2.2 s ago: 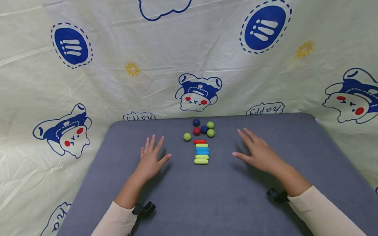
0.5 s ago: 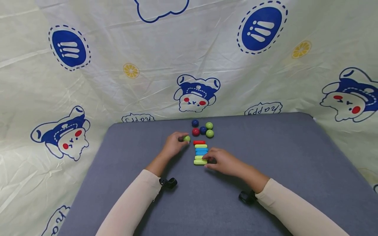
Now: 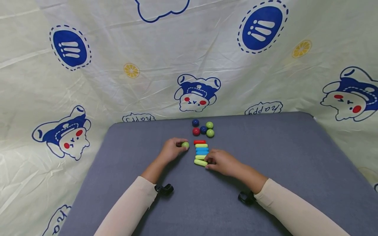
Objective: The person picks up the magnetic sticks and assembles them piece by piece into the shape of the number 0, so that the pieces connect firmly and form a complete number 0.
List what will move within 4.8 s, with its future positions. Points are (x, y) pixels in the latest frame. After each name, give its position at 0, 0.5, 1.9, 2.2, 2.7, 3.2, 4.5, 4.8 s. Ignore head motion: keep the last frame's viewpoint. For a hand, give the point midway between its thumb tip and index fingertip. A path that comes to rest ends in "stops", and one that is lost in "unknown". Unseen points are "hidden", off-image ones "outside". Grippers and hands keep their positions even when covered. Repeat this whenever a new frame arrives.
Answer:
green magnetic ball: (185, 146) (184, 154) (191, 166) stops
green magnetic ball: (210, 133) (210, 133) (210, 133) (210, 133) (210, 133) (210, 133) (216, 151) (216, 159)
left hand: (195, 144) (193, 153) (200, 163) stops
right hand: (212, 164) (213, 164) (214, 165) (215, 158) (219, 137) (217, 130) (221, 149) (221, 157)

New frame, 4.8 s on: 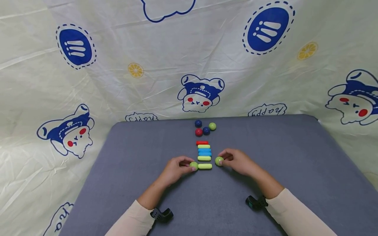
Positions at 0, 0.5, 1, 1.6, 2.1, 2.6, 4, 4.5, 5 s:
light green magnetic stick: (204, 158) (204, 158) (204, 158) (204, 158) (204, 158) (201, 158) (188, 172) (193, 173) (195, 176)
left hand: (202, 164) (202, 164) (202, 162) (205, 157) (206, 157) (204, 157) (194, 172) (200, 173) (201, 172)

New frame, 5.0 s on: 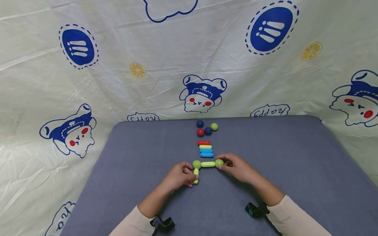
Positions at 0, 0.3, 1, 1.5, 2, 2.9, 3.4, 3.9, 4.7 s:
green magnetic ball: (214, 127) (214, 127) (214, 127) (214, 127) (214, 127) (214, 127) (216, 129) (225, 141) (233, 168)
left hand: (203, 172) (204, 166) stops
right hand: (223, 161) (223, 161) (223, 162) (223, 163) (224, 132) (220, 125) (223, 127) (230, 140) (238, 167)

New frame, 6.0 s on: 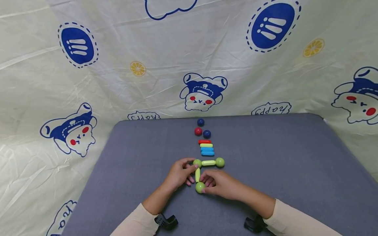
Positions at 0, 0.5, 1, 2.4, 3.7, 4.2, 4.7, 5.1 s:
light blue magnetic stick: (207, 153) (207, 153) (207, 153) (207, 153) (208, 153) (206, 154) (188, 152) (176, 157)
left hand: (205, 162) (204, 162) (204, 162) (204, 161) (212, 152) (211, 153) (194, 152) (181, 159)
right hand: (206, 185) (206, 185) (212, 175) (222, 163) (222, 162) (221, 163) stops

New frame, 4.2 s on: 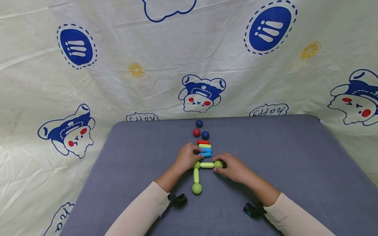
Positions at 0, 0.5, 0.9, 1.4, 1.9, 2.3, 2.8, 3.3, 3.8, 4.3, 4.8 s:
green magnetic ball: (197, 165) (197, 165) (197, 165) (195, 161) (195, 157) stops
light green magnetic stick: (207, 165) (207, 165) (207, 165) (206, 161) (206, 158) stops
green magnetic ball: (219, 165) (218, 165) (218, 164) (217, 161) (216, 157) stops
light green magnetic stick: (196, 176) (196, 176) (196, 176) (195, 172) (195, 167) stops
green magnetic ball: (197, 189) (197, 189) (197, 189) (196, 184) (196, 179) stops
light blue magnetic stick: (205, 155) (186, 153) (174, 158) (181, 171) (188, 190) (194, 191) (197, 191) stops
left hand: (209, 154) (192, 153) (180, 160) (188, 173) (196, 190) (201, 192) (204, 191) (204, 192) (203, 193) (203, 177) (205, 177)
right hand: (219, 164) (217, 165) (217, 165) (216, 162) (215, 158) stops

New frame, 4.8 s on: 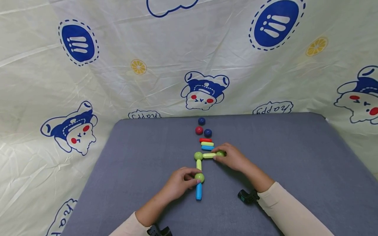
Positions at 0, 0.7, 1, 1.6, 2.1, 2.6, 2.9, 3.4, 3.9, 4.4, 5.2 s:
dark blue magnetic ball: (208, 133) (208, 133) (208, 133) (210, 133) (225, 140) (234, 156) (233, 171) (216, 193) (203, 205) (200, 205) (200, 205)
right hand: (219, 154) (216, 133) (213, 131) (215, 132) (230, 137) (239, 154) (236, 169) (220, 190) (208, 203) stops

